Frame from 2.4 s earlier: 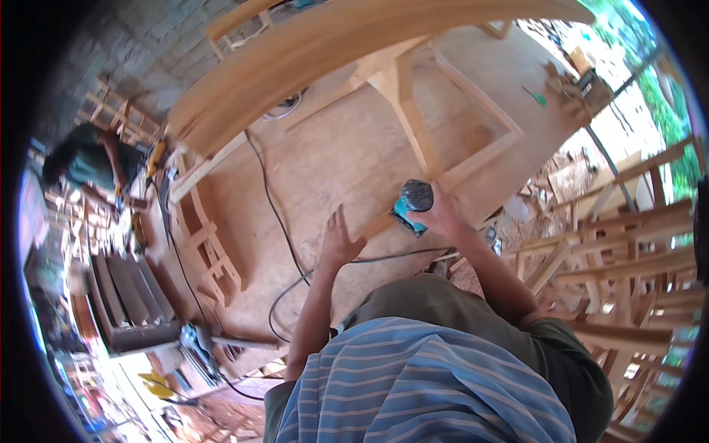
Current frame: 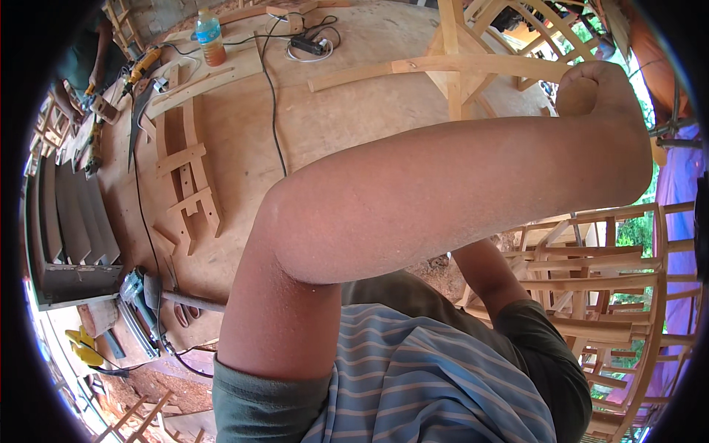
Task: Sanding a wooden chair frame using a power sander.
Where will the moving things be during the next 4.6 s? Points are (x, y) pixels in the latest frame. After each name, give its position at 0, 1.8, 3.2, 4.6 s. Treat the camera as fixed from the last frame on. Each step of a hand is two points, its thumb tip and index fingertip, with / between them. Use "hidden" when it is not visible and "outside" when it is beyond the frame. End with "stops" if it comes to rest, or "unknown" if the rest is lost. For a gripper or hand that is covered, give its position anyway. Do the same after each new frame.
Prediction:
teal power sander: hidden hidden (500, 149) (445, 142)
wooden chair frame: (460, 72) (537, 34) (516, 77) (508, 62)
left hand: (575, 169)/(578, 155) (568, 120)/(568, 116) (466, 65)/(488, 11) (432, 17)/outside

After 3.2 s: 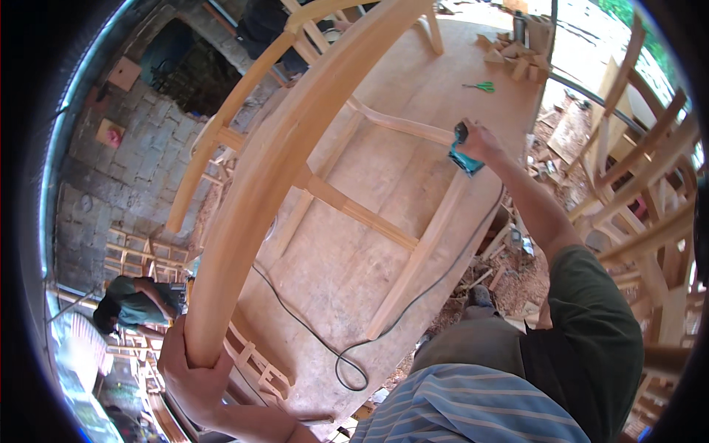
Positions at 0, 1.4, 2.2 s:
teal power sander: (464, 150) (379, 231) (354, 203)
wooden chair frame: (316, 166) (245, 248) (229, 257)
left hand: (210, 345)/(184, 309) (203, 291)/(176, 264) (205, 271)/(182, 247)
right hand: (460, 147)/(464, 121) (389, 242)/(382, 209) (363, 211)/(357, 179)

